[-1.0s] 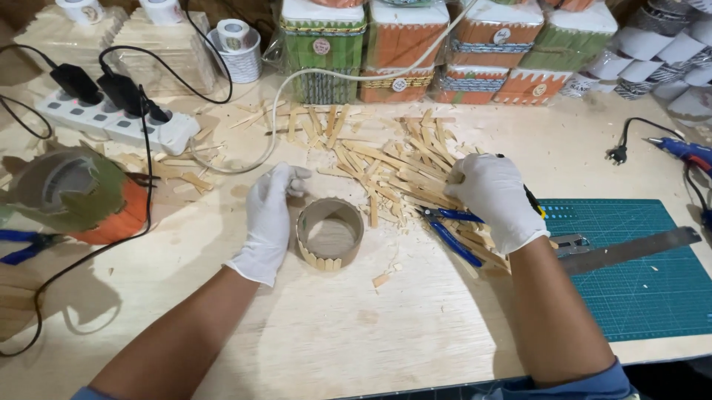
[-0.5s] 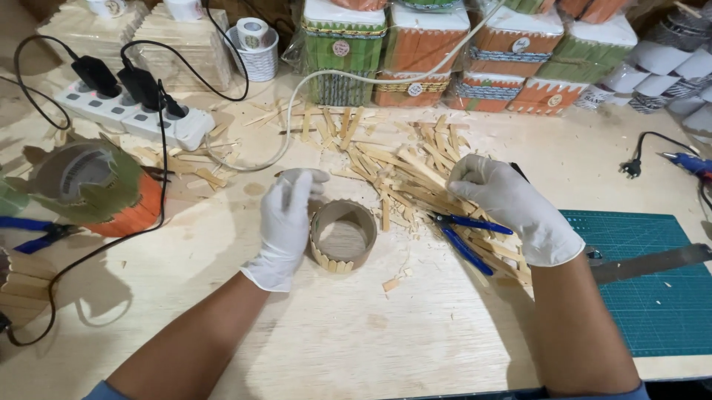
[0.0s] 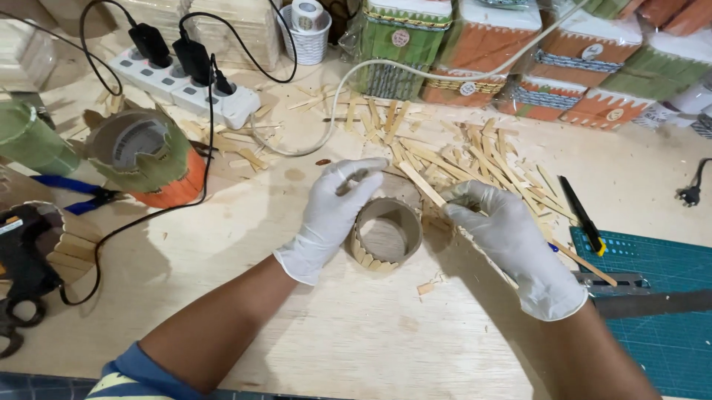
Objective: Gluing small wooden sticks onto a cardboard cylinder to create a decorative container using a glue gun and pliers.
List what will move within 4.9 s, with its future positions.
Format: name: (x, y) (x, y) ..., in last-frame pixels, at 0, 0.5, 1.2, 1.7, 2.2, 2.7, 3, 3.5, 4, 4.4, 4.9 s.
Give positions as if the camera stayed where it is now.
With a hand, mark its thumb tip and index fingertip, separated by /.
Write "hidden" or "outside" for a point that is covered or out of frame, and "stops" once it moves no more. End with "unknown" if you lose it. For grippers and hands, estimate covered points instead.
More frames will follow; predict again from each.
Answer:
flat wooden craft stick: (423, 184) (406, 197) (385, 183) (382, 184) (383, 189) (389, 199) (395, 205) (403, 188) (400, 185) (392, 201) (465, 260)
left hand: (392, 178)/(386, 165) (402, 201)/(395, 196) (370, 170)/(369, 166) (370, 169)/(367, 164) (379, 177)/(372, 176) (394, 189)/(379, 201) (397, 194)/(377, 208) (399, 191)/(387, 199) (413, 206)/(407, 197) (416, 204)/(407, 199) (460, 271)/(458, 286)
right hand: (446, 214)/(441, 202) (425, 219)/(426, 221) (401, 236)/(396, 222) (413, 219)/(421, 214) (417, 226)/(418, 230) (416, 224)/(422, 226) (413, 218)/(420, 225) (406, 226)/(412, 226) (399, 233)/(412, 225) (398, 244)/(413, 240) (586, 224)/(581, 218)

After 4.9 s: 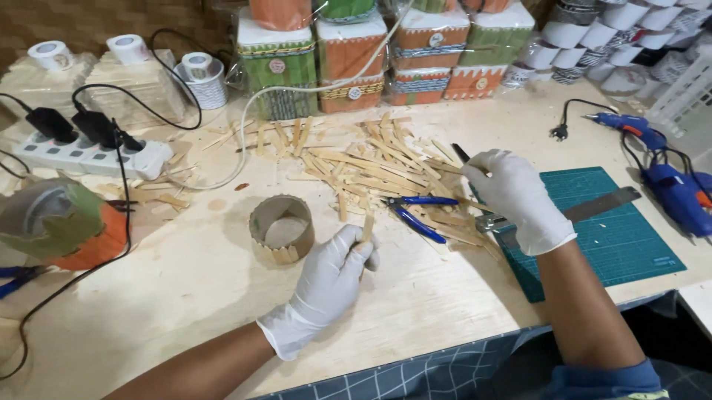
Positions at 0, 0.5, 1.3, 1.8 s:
flat wooden craft stick: (367, 229) (366, 214) (360, 208) (359, 207)
black and yellow utility knife: (465, 160) (475, 167) (412, 169) (399, 175)
left hand: (365, 239)/(368, 252) (365, 225)/(370, 230) (358, 220)/(367, 226) (357, 219)/(365, 228)
right hand: (462, 173)/(462, 171) (480, 176)/(486, 171) (415, 192)/(413, 192) (407, 197)/(393, 195)

